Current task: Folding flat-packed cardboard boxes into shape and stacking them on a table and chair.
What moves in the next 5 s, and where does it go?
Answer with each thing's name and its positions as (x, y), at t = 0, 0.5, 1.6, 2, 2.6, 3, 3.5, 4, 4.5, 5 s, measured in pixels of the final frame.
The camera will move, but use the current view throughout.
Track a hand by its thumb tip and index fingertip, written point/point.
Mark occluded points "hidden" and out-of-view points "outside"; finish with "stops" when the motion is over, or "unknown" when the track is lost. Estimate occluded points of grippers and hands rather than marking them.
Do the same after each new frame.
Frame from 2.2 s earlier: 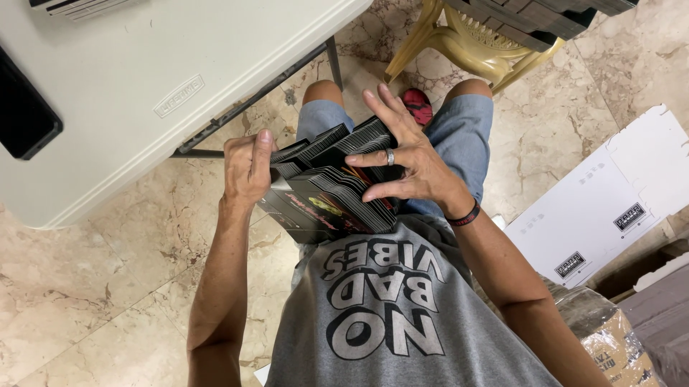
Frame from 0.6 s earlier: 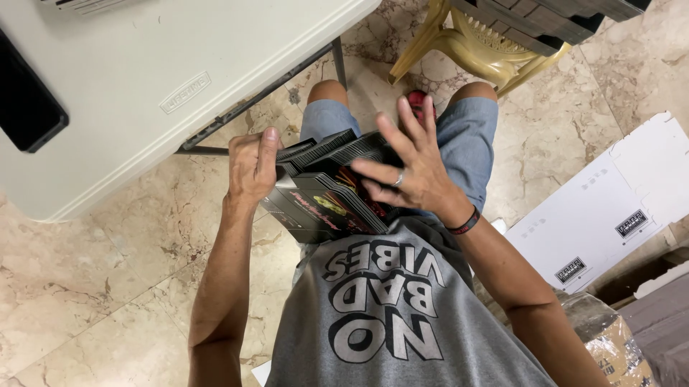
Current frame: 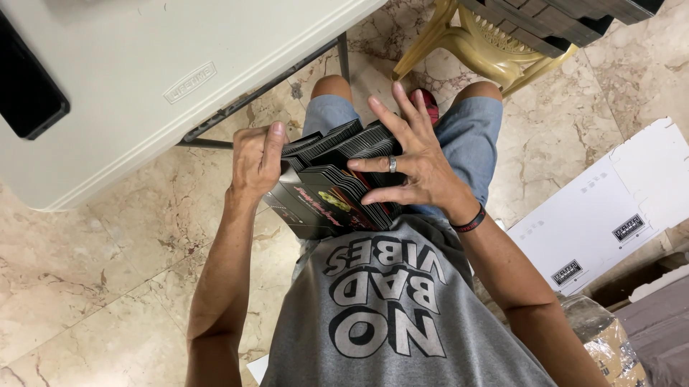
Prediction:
bundle of flat black printed boxes: (334, 185) (334, 185) (340, 189) (341, 199) (337, 201) (344, 192) (345, 188) (343, 185) (346, 176) (353, 174)
single flat black printed box: hidden hidden hidden outside outside outside outside outside (335, 177) (350, 171)
left hand: (274, 126)/(287, 151) (274, 125)/(287, 152) (285, 114)/(285, 144) (321, 124)/(313, 145) outside outside outside outside (354, 232)/(354, 229) (374, 226)/(362, 205)
right hand: (359, 201)/(347, 166) (360, 196)/(347, 166) (367, 192)/(362, 134) (333, 177)/(352, 123) (339, 180)/(356, 127) (345, 171)/(358, 121) (342, 166)/(358, 115) (344, 154)/(373, 119) (363, 120)/(358, 95) (350, 114)/(361, 101)

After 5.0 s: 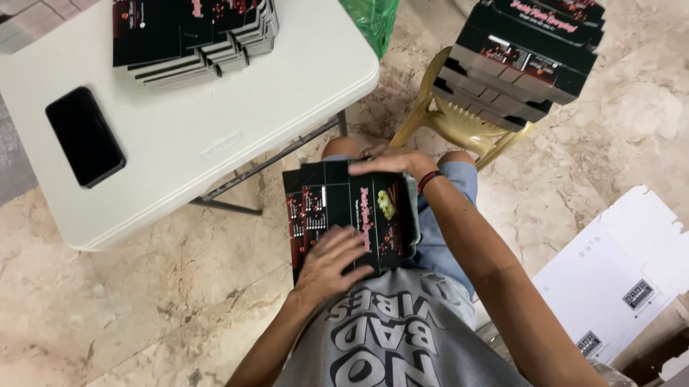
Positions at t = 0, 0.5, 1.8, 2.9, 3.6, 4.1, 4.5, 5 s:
bundle of flat black printed boxes: (350, 220) (368, 230) (236, 18) (215, 18) (500, 123) (557, 14) (538, 32) (549, 32)
left hand: (368, 267)/(358, 248) (338, 220)/(320, 195) (153, 35)/outside (163, 58)/(141, 53) (445, 137)/(436, 128) (507, 63)/(490, 70) (504, 65)/(492, 74) (398, 98)/(407, 78)
right hand: (346, 170)/(357, 164) (379, 204)/(389, 186) (315, 12)/outside (324, 5)/outside (580, 79)/(586, 60) outside outside outside

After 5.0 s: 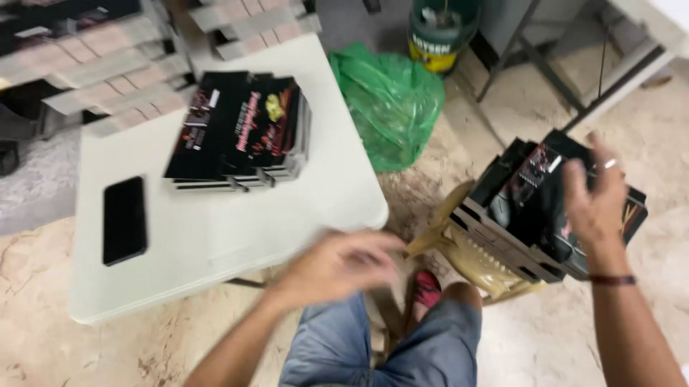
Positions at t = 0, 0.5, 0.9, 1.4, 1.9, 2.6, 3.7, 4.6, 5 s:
bundle of flat black printed boxes: (237, 126) (250, 119) (247, 121) (249, 121) (248, 121) (170, 105) (251, 193) (266, 183) (267, 263)
left hand: (387, 271)/(401, 252) (227, 127)/(201, 122) (225, 128)/(203, 123) (225, 128)/(203, 119) (218, 131)/(195, 124) (130, 119)/(12, 56) (215, 208)/(184, 148) (226, 189)/(211, 174) (142, 280)/(178, 200)
right hand: (574, 161)/(593, 135) (284, 125)/(310, 129) (279, 122)/(305, 126) (283, 119)/(302, 121) (281, 113)/(308, 106) (196, 107)/(224, 104) (242, 183)/(260, 160) (235, 193)/(275, 152) (258, 272)/(322, 249)

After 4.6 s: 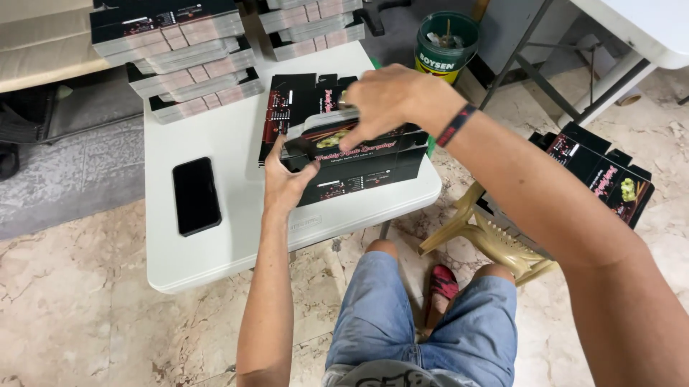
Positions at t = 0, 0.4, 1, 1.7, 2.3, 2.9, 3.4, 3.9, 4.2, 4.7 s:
bundle of flat black printed boxes: (355, 156) (382, 212) (425, 299) (410, 328) (414, 334) (402, 333) (403, 334) (406, 329) (411, 325) (411, 324)
left hand: (318, 162)/(306, 148) (270, 231)/(281, 170) (404, 275)/(388, 290) (368, 277)/(354, 251) (411, 263)/(397, 273) (363, 252)/(363, 283) (355, 256)/(354, 290) stops
right hand: (342, 158)/(369, 126) (387, 212)/(428, 199) (457, 281)/(477, 259) (413, 275)/(448, 283) (411, 297)/(437, 289) (463, 315)/(441, 299) (444, 351)/(435, 338) (445, 331)/(431, 297) (446, 344)/(436, 310) (444, 337)/(435, 308)

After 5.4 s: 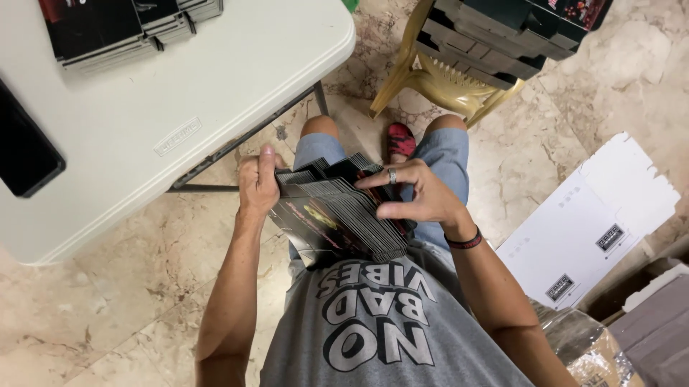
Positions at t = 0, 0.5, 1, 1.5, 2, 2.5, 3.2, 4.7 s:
right hand: (372, 209)/(357, 187) (367, 209)/(354, 178) (361, 220)/(348, 187) (363, 217)/(349, 186) (366, 209)/(353, 185) (360, 214)/(345, 193) (360, 210)/(348, 181) (355, 225)/(342, 185)

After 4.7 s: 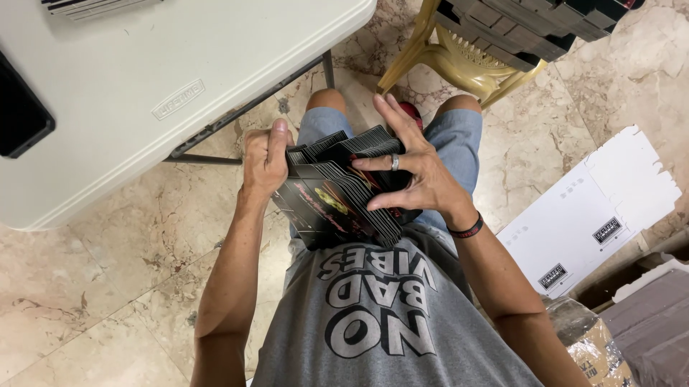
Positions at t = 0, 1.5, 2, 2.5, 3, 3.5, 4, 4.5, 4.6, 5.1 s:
left hand: (277, 119)/(291, 153) (278, 117)/(291, 154) (278, 121)/(289, 154) (317, 133)/(325, 121) (309, 135)/(300, 153) (311, 133)/(301, 159) (311, 137)/(310, 158) (292, 130)/(297, 157) (293, 136)/(297, 159) (280, 131)/(295, 157)
right hand: (365, 207)/(355, 164) (366, 190)/(355, 165) (366, 189)/(351, 170) (354, 209)/(354, 208) (363, 195)/(370, 188) (367, 192)/(380, 196) (368, 192)/(380, 193) (360, 192)/(367, 182) (363, 190)/(369, 182) (376, 212)/(383, 165)

